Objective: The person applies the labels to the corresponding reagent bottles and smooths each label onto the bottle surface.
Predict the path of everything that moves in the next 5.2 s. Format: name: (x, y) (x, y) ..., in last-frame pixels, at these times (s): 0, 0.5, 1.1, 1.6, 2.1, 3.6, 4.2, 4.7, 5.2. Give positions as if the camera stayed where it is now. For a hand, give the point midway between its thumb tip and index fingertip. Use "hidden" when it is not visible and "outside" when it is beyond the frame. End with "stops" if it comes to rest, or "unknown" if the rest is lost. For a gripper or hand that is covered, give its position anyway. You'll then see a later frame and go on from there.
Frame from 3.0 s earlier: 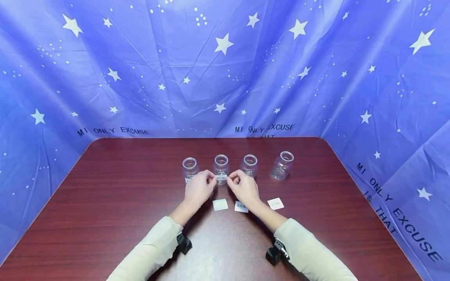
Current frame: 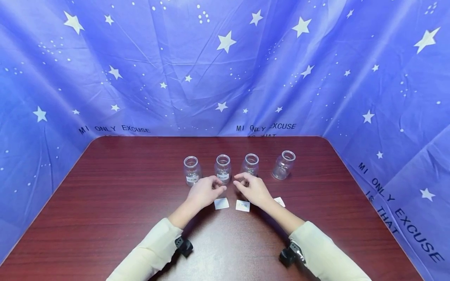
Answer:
white printed label: (243, 206) (243, 206) (243, 205) (243, 205) (244, 197) (240, 194) (240, 193) (242, 190) (244, 187)
left hand: (227, 188) (241, 202) (240, 206) (240, 206) (240, 201) (242, 197) stops
right hand: (237, 181) (245, 195) (250, 209) (250, 209) (252, 202) (243, 196) (244, 196) (250, 191) (254, 188)

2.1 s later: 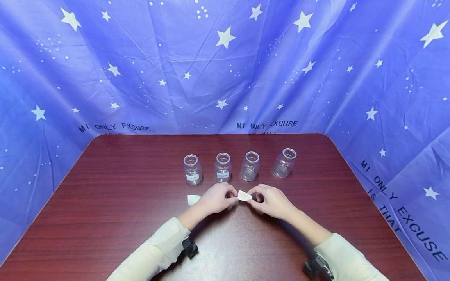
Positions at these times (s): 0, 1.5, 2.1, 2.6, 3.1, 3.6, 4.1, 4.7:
white printed label: (244, 196) (239, 193) (239, 192) (242, 189) (244, 185) (256, 180) (256, 180) (251, 183)
white label backing paper: hidden hidden hidden (239, 190) (241, 190) (245, 189) (249, 200) (248, 202)
left hand: (240, 200) (242, 196) (242, 195) (241, 195) (239, 197) (241, 198) (247, 207) (242, 209)
right hand: (252, 200) (243, 195) (244, 194) (250, 190) (254, 187) (266, 180) (267, 180) (262, 182)

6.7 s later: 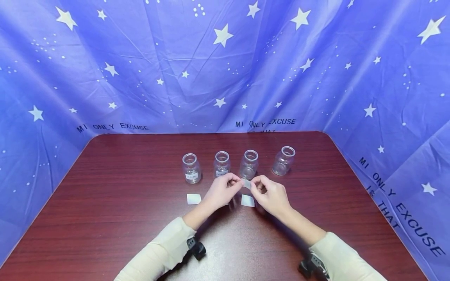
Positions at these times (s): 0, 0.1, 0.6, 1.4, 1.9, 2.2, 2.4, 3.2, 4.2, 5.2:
white printed label: (247, 183) (246, 183) (244, 181) (243, 176) (247, 178) (249, 178) (250, 177) (251, 173) stops
left hand: (246, 184) (245, 183) (245, 184) (239, 180) (243, 180) (246, 181) (248, 180) (248, 176) (246, 173) (246, 170)
right hand: (256, 186) (256, 186) (251, 189) (251, 186) (257, 179) (260, 179) (261, 179) (260, 174) (262, 169) (260, 167)

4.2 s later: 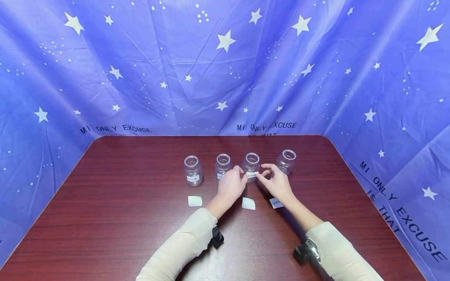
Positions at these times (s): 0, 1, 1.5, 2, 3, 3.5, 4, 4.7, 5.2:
white printed label: (276, 203) (276, 203) (276, 203) (276, 203) (276, 203) (277, 202) (277, 202) (278, 199) (274, 189)
left hand: (247, 175) (247, 173) (248, 174) (249, 174) (273, 199) (276, 206) (276, 208) (276, 206) (274, 193)
right hand: (263, 172) (261, 169) (262, 170) (262, 171) (282, 195) (284, 203) (284, 203) (282, 202) (281, 192)

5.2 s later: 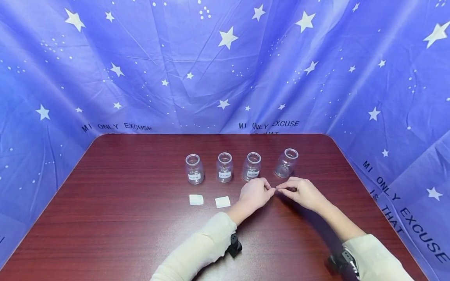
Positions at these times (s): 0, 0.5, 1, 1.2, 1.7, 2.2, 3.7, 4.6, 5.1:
white printed label: (276, 189) (273, 186) (273, 186) (271, 186) (272, 187) (274, 186) (287, 176) (281, 178) (278, 180)
white label backing paper: hidden hidden hidden hidden hidden (272, 188) (279, 201) stops
left hand: (276, 192) (274, 190) (275, 192) (276, 191) (276, 190) (278, 190) (277, 211) (281, 188) (280, 180)
right hand: (283, 191) (281, 190) (278, 191) (278, 191) (279, 189) (280, 189) (298, 176) (292, 179) (284, 184)

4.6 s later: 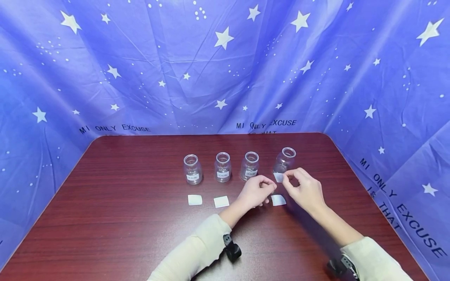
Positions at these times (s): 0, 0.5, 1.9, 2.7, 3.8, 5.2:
white printed label: (279, 177) (275, 179) (281, 178) (287, 174) (285, 171) (285, 168)
left hand: (279, 187) (278, 179) (280, 181) (283, 176) (284, 173) (283, 171)
right hand: (290, 177) (282, 182) (292, 177) (297, 176) (296, 170) (294, 164)

